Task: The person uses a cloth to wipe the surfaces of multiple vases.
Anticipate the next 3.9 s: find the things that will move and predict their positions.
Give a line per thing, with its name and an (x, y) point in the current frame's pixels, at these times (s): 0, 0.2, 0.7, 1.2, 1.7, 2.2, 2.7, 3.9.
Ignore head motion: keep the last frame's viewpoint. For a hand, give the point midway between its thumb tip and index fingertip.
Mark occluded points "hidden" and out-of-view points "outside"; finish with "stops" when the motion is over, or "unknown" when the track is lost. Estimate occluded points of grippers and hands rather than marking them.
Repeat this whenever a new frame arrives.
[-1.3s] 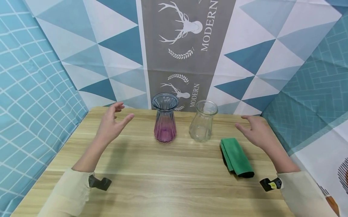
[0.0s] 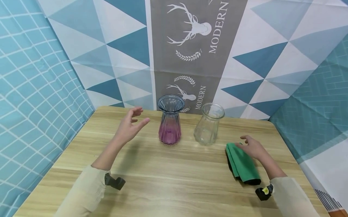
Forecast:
green cloth with black backing: (243, 163) (243, 163) (243, 163) (243, 163) (242, 163) (240, 163) (237, 164) (196, 132)
left hand: (141, 113) (144, 113) (148, 114) (154, 113) (159, 112) (162, 110) (164, 107) (167, 109)
right hand: (236, 142) (237, 143) (237, 146) (237, 148) (238, 150) (234, 151) (229, 151) (194, 116)

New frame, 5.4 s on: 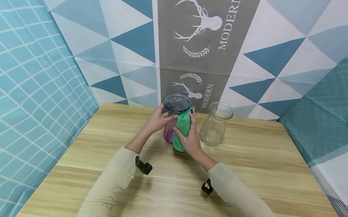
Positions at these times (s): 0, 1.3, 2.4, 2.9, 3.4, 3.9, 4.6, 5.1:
green cloth with black backing: (182, 130) (184, 132) (185, 132) (188, 148) (192, 128) (192, 145) (193, 128) (196, 132)
right hand: (179, 120) (181, 126) (182, 125) (183, 141) (189, 116) (185, 134) (189, 115) (190, 118)

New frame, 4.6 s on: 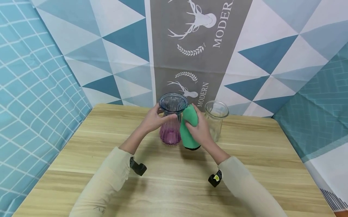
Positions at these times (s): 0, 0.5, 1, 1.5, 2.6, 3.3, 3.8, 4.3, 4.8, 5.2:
green cloth with black backing: (189, 127) (192, 131) (189, 131) (191, 134) (186, 136) (189, 148) (193, 149) (192, 126) (190, 138) (194, 148)
right hand: (185, 114) (186, 118) (184, 117) (185, 122) (182, 127) (183, 140) (184, 137) (187, 110) (182, 126) (184, 136)

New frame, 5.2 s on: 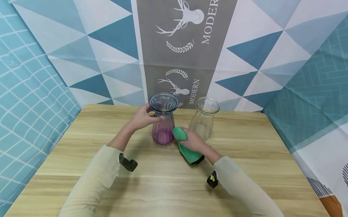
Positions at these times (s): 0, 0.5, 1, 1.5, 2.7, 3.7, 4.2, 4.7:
green cloth with black backing: (186, 145) (184, 126) (181, 133) (184, 140) (185, 143) (181, 125) (184, 136) (186, 137)
right hand: (176, 134) (178, 113) (174, 122) (176, 128) (176, 133) (176, 111) (175, 124) (178, 125)

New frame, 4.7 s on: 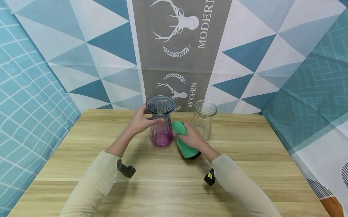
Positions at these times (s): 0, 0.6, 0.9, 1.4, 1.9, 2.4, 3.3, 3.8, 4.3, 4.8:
green cloth with black backing: (184, 140) (180, 127) (179, 132) (184, 145) (184, 129) (178, 126) (176, 121) (175, 121) (176, 129) (178, 122)
right hand: (176, 128) (175, 112) (172, 119) (175, 133) (177, 115) (173, 114) (175, 121) (174, 122) (176, 131) (175, 119)

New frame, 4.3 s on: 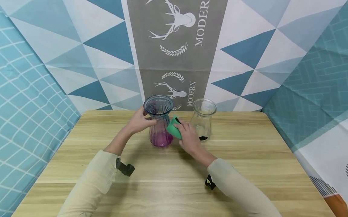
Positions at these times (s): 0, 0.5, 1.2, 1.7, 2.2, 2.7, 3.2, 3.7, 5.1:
green cloth with black backing: (175, 129) (177, 121) (176, 131) (175, 129) (176, 134) (179, 125) (176, 132) (181, 143) (181, 142)
right hand: (175, 131) (174, 118) (174, 130) (170, 122) (174, 131) (174, 116) (170, 125) (174, 136) (173, 134)

